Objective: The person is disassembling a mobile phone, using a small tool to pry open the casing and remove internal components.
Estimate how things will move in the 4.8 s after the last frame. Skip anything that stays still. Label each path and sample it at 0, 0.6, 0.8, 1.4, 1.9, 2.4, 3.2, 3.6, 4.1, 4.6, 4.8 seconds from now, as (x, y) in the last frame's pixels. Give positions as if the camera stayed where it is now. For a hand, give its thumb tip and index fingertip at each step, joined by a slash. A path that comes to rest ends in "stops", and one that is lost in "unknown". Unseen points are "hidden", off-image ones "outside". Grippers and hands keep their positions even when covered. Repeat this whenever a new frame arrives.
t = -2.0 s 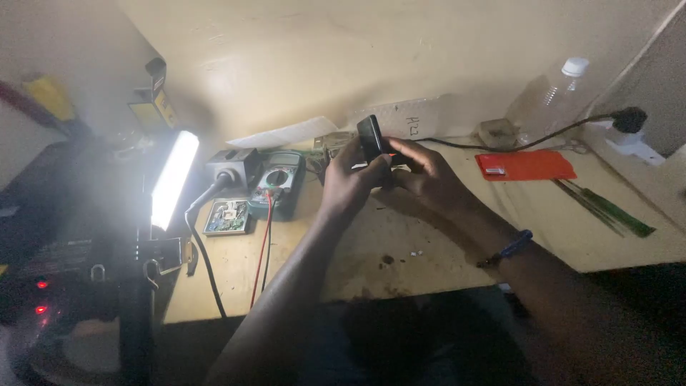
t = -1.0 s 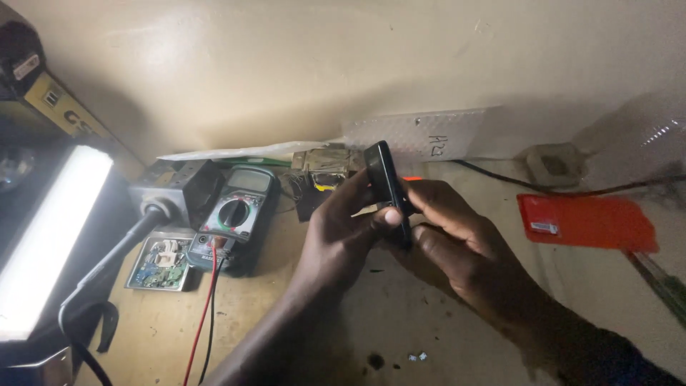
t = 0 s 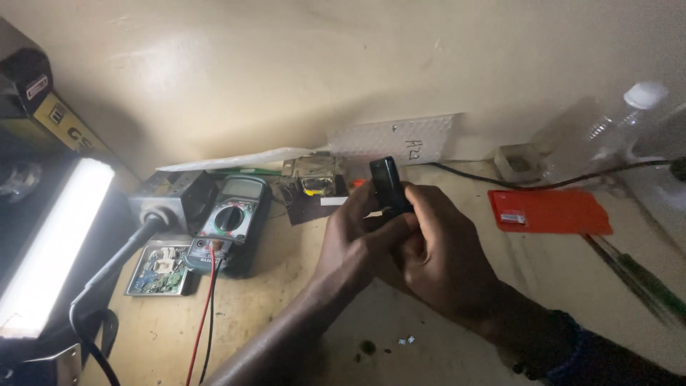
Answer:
black mobile phone body: (389, 190) (397, 197) (403, 201) (357, 185) (370, 189) (372, 191) (369, 170) (379, 177) (380, 177) (375, 178) (378, 171)
black phone back cover: hidden (400, 195) (408, 199) (411, 269) stops
orange phone battery: hidden hidden hidden (358, 202) (371, 209) (373, 216) (374, 189) (380, 197) (380, 199) (377, 199) (385, 198)
left hand: (412, 218)/(408, 196) (410, 232)/(400, 190) (414, 240)/(405, 191) (341, 182)/(378, 160) (349, 187)/(368, 198) (357, 185)/(372, 200) (358, 164)/(378, 179) (364, 170)/(382, 183) (363, 171)/(380, 181) (364, 166)/(375, 178) (357, 166)/(365, 189)
right hand: (409, 236)/(397, 188) (425, 183)/(399, 153) (434, 171)/(411, 153) (420, 205)/(406, 190) (377, 196)/(372, 186) (381, 194)/(372, 191) (383, 169)/(376, 162) (382, 175)/(386, 171) (392, 180)/(391, 181) (382, 189)/(383, 175) (402, 188)/(398, 182)

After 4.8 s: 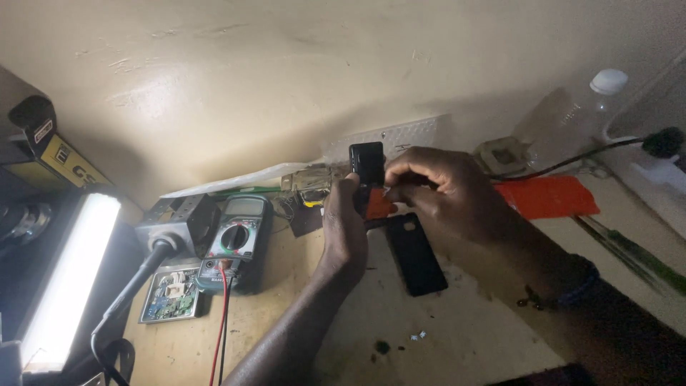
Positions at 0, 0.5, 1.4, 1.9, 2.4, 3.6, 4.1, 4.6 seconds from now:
black mobile phone body: (369, 180) (358, 180) (354, 177) (404, 198) (414, 195) (366, 210) (358, 211) (359, 208)
orange phone battery: (378, 204) (394, 220) stops
green-handled screwdriver: (639, 254) (639, 254) (611, 246) (600, 242) (494, 162) (428, 163) (393, 167) (394, 187)
metal tweezers: (615, 253) (615, 253) (579, 228) (565, 218) (568, 238) hidden hidden hidden
left hand: (348, 177)/(358, 198) (341, 171)/(378, 162) (336, 174)/(374, 164) (387, 190)/(423, 182) (404, 182)/(425, 175) (342, 172)/(382, 165) (336, 162)/(379, 164) (322, 159)/(381, 157)
right hand: (393, 193)/(388, 188) (408, 215)/(398, 220) (506, 205)/(512, 207) (567, 218)/(575, 228) (469, 156)/(459, 154) (426, 177)/(438, 176) (399, 198)/(403, 177) (418, 218)/(421, 205)

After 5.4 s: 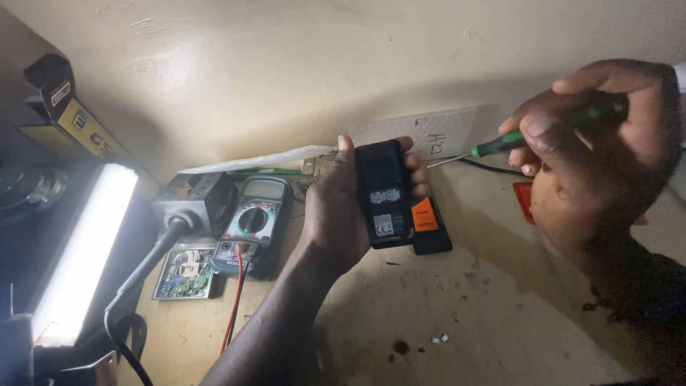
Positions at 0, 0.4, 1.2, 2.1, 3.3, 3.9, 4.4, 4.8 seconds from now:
black mobile phone body: (385, 194) (386, 198) (390, 194) (382, 193) (381, 173) (381, 155) (401, 167) (401, 165)
green-handled screwdriver: (525, 136) (529, 168) (519, 174) (522, 150) hidden hidden hidden hidden
left hand: (345, 133)/(410, 144) (348, 133)/(415, 145) (350, 134)/(414, 136) (337, 134)/(407, 138) (343, 133)/(384, 158) (371, 147)/(383, 126) (383, 149)/(404, 125) (379, 149)/(397, 111)
right hand: (538, 115)/(575, 89) (546, 146)/(561, 136) (520, 151)/(542, 150) (533, 111)/(542, 123) (405, 212)/(414, 212) (418, 200)/(407, 192) (434, 174)/(414, 148) (429, 176)/(413, 146)

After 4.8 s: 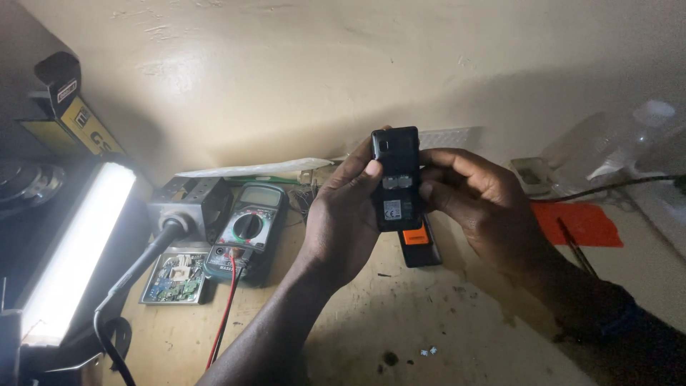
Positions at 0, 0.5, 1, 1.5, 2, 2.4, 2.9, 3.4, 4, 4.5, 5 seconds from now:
black mobile phone body: (397, 179) (400, 179) (396, 178) (402, 155) (396, 177) (400, 180) (373, 179) stops
left hand: (378, 163)/(395, 128) (381, 163)/(405, 132) (377, 164)/(394, 129) (370, 159)/(394, 130) (394, 167)/(416, 156) (395, 168)/(423, 163) (359, 151)/(399, 161) (372, 164)/(373, 133) (370, 160)/(373, 149) (376, 162)/(373, 174) (390, 185)/(372, 135)
right hand: (423, 191)/(409, 162) (424, 189)/(407, 162) (423, 193)/(406, 161) (423, 203)/(409, 165) (467, 152)/(419, 148) (515, 113)/(432, 140) (486, 135)/(468, 140) (406, 227)/(397, 222) (405, 219)/(385, 207) (399, 221)/(381, 208) (400, 223)/(388, 216)

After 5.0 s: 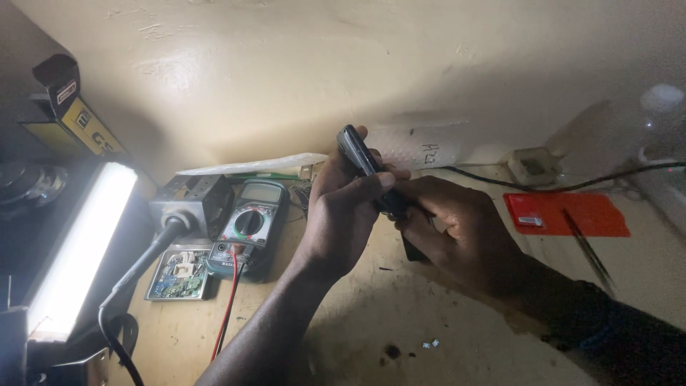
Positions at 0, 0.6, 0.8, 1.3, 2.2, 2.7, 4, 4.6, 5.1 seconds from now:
black mobile phone body: (371, 172) (404, 187) (409, 189) (411, 192) (409, 188) (403, 190) (410, 201) (412, 196) (406, 197)
left hand: (387, 178)/(369, 128) (423, 218)/(399, 145) (430, 217)/(405, 146) (429, 222)/(414, 151) (432, 214)/(419, 160) (398, 225)/(413, 153) (400, 227)/(405, 147) (393, 218)/(417, 149) (382, 205)/(405, 156)
right hand: (398, 217)/(386, 210) (428, 182)/(405, 161) (433, 181)/(410, 153) (442, 178)/(414, 160) (435, 182)/(423, 163) (431, 201)/(412, 171) (428, 189)/(412, 178) (433, 184)/(412, 172) (433, 187)/(419, 183)

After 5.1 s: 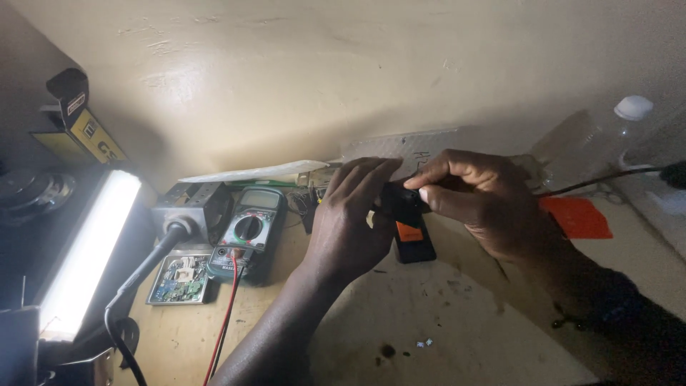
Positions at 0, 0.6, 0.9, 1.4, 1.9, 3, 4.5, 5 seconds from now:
black mobile phone body: (399, 202) (383, 178) (376, 178) (381, 185) (395, 194) (394, 195) (392, 231) (397, 187)
black phone front casing: hidden hidden hidden hidden hidden (416, 195) (449, 232) (449, 232)
left hand: (376, 209)/(397, 163) (393, 201)/(357, 144) (408, 204)/(354, 133) (413, 225)/(375, 142) (430, 225)/(406, 164) (413, 220)/(398, 147) (377, 162)/(418, 203) (353, 139)/(382, 164)
right hand: (424, 192)/(411, 189) (430, 187)/(414, 177) (423, 204)/(417, 202) (410, 209)/(414, 209) (408, 195)/(410, 196) (416, 192)/(393, 155) (423, 183)/(399, 174) (433, 172)/(417, 163)

